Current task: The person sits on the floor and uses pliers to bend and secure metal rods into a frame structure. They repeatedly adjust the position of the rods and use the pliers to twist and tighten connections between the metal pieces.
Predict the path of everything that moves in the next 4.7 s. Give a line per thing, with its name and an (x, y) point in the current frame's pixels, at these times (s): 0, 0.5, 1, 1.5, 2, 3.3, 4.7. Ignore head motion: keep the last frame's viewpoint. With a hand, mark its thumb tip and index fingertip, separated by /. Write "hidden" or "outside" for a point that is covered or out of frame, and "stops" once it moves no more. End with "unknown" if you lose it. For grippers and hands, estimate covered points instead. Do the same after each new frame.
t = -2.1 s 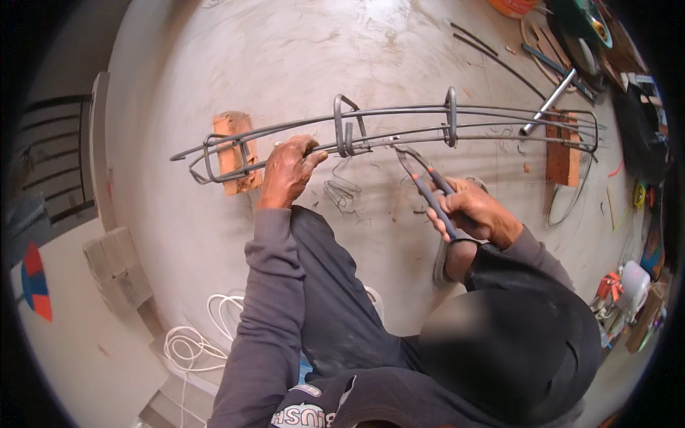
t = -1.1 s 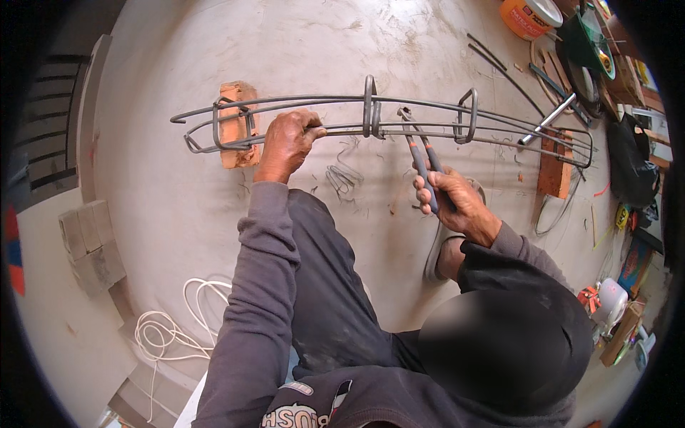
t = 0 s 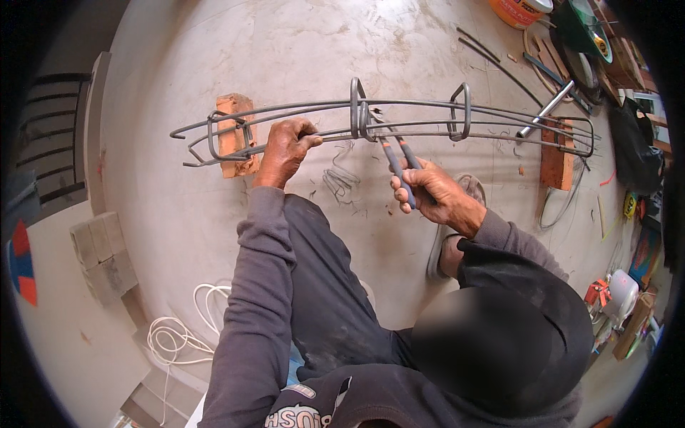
pliers with gray and orange handles: (395, 151) (415, 152) (386, 157) (395, 154) (400, 149) (425, 167) (408, 126)
left hand: (319, 139)/(314, 137) (320, 137)/(316, 134) (318, 139)/(315, 136) (319, 139)/(316, 136) (320, 142)/(317, 138) (187, 125)/(186, 126) (206, 135)/(201, 138)
right hand: (404, 171)/(400, 167) (414, 168)/(414, 166) (391, 181)/(389, 176) (404, 177)/(399, 169) (402, 164)/(397, 161) (448, 211)/(434, 192) (403, 156)/(402, 146)

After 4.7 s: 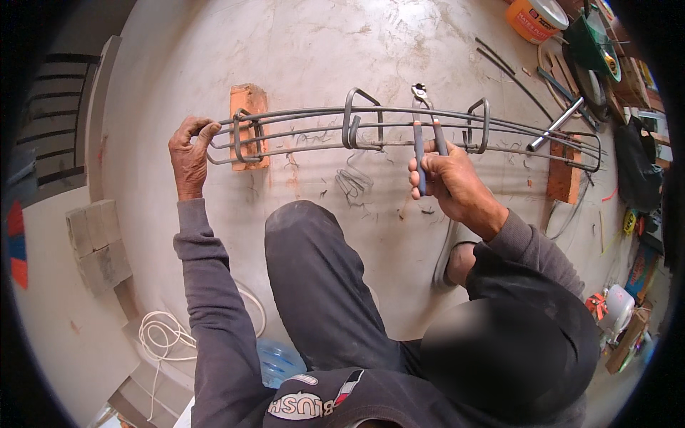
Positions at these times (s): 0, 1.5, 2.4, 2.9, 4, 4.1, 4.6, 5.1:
pliers with gray and orange handles: (428, 131) (404, 162) (389, 173) (425, 198) (402, 140) (409, 138) (407, 133) (435, 53)
steel rebar frame with stirrups: (405, 126) (415, 125) (409, 124) (399, 129) (380, 118) (380, 119) (375, 119) (368, 125)
left hand: (218, 125)/(213, 128) (359, 122)/(364, 123) (353, 118)/(357, 126) (321, 138)/(313, 139) (330, 145)/(325, 143) (328, 145)/(323, 144) (330, 146)/(327, 144) (356, 146)/(347, 143)
right hand: (422, 161)/(420, 151) (414, 184)/(407, 179) (401, 200)/(396, 194) (466, 233)/(445, 224) (431, 142)/(427, 144) (442, 138)/(435, 139) (457, 129)/(434, 128) (489, 40)/(457, 35)

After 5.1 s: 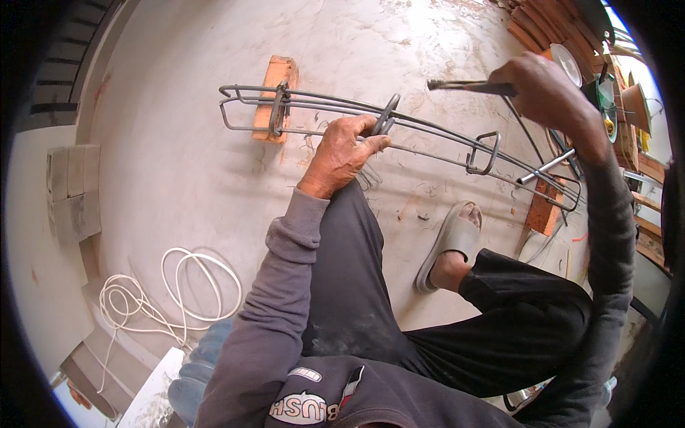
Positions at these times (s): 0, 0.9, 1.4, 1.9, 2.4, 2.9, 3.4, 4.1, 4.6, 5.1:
pliers with gray and orange handles: (476, 87) (423, 106) (436, 94) (430, 88) (476, 72) (530, 192) (499, 201) (498, 181) (486, 186) (486, 188)
steel rebar frame with stirrups: (405, 128) (411, 130) (409, 129) (409, 130) (421, 133) (439, 139) (448, 140) (452, 141) (443, 138) (445, 138)
left hand: (390, 144)/(379, 139) (397, 144)/(388, 143) (397, 142)/(388, 140) (390, 146)/(380, 140) (393, 153)/(384, 139) (395, 152)/(383, 144) (396, 149)/(379, 134) (404, 149)/(381, 104) (400, 150)/(377, 109) (404, 154)/(379, 106)
right hand: (522, 91)/(498, 78) (455, 99)/(434, 99) (461, 93)/(450, 93) (475, 93)/(446, 84) (506, 90)/(487, 64) (517, 236)/(512, 212) (498, 228)/(492, 214) (498, 200)/(494, 193) (490, 209)/(483, 200) (491, 218)/(482, 207)

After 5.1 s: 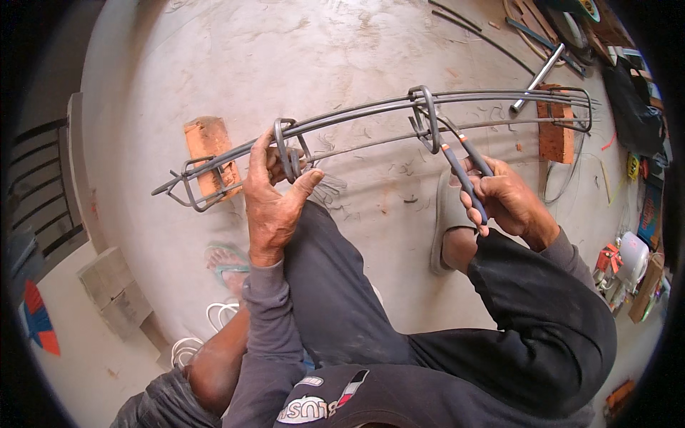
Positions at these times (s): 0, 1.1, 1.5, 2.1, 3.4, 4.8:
pliers with gray and orange handles: (457, 150) (486, 173) (556, 195) (579, 135) (578, 128) (568, 161)
steel rebar frame with stirrups: (370, 120) (445, 111) (440, 109) (445, 109) (453, 110) (454, 111)
left hand: (325, 170)/(279, 129) (382, 149)/(390, 115) (382, 161)/(376, 128) (335, 87)/(355, 87) (347, 87)/(377, 101) (350, 87)/(381, 102)
right hand: (475, 187)/(462, 175) (508, 213)/(484, 197) (545, 227)/(545, 210) (577, 155)/(576, 145) (577, 156)/(576, 149) (556, 186)/(558, 180)

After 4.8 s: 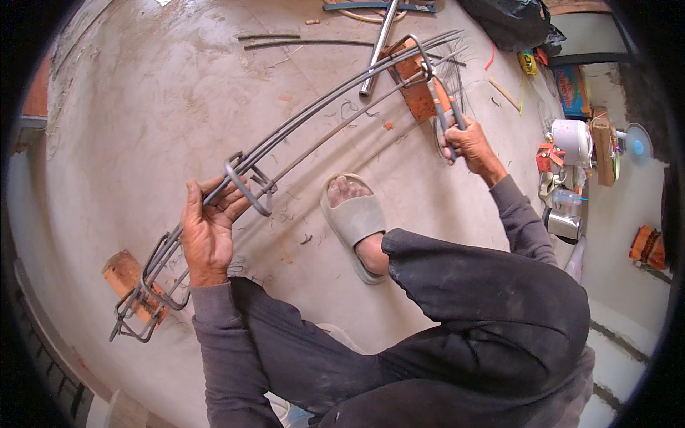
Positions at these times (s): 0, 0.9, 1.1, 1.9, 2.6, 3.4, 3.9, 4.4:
pliers with gray and orange handles: (444, 107) (427, 71) (418, 71) (442, 91) (438, 61) (450, 69) (431, 69) (428, 50)
steel rebar frame with stirrups: (289, 143) (285, 143) (287, 143) (283, 143) (271, 151) stops
left hand: (187, 185)/(220, 180) (185, 186)/(219, 181) (184, 186)/(219, 181) (187, 186)/(219, 179) (193, 181)/(224, 176) (191, 186)/(220, 180) (193, 187)/(233, 182) (198, 192)/(221, 183)
right hand: (444, 139)/(443, 131) (450, 93)/(449, 87) (444, 95)/(442, 90) (473, 123)/(458, 105) (456, 58)/(451, 58) (477, 99)/(466, 88) (457, 88)/(448, 60) (459, 67)/(451, 46)

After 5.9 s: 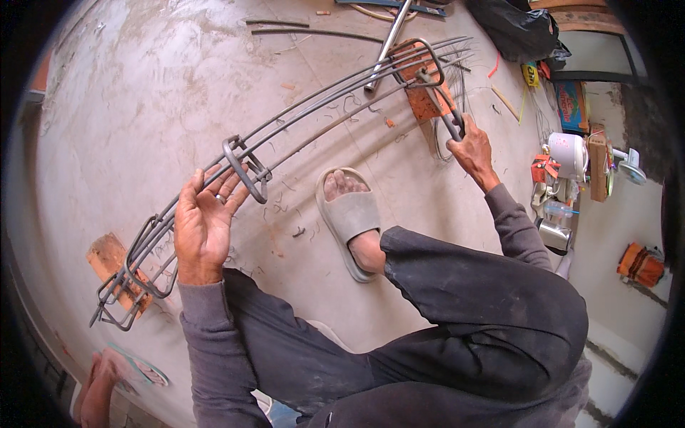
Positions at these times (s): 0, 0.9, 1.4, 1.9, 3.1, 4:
pliers with gray and orange handles: (445, 107) (447, 108) (444, 109) (422, 66) (465, 90) (454, 71)
right hand: (453, 142)/(458, 123) (447, 144)/(453, 127) (455, 145)/(460, 124) (450, 95)/(448, 74) (501, 120)/(492, 90) (491, 76)/(479, 65)

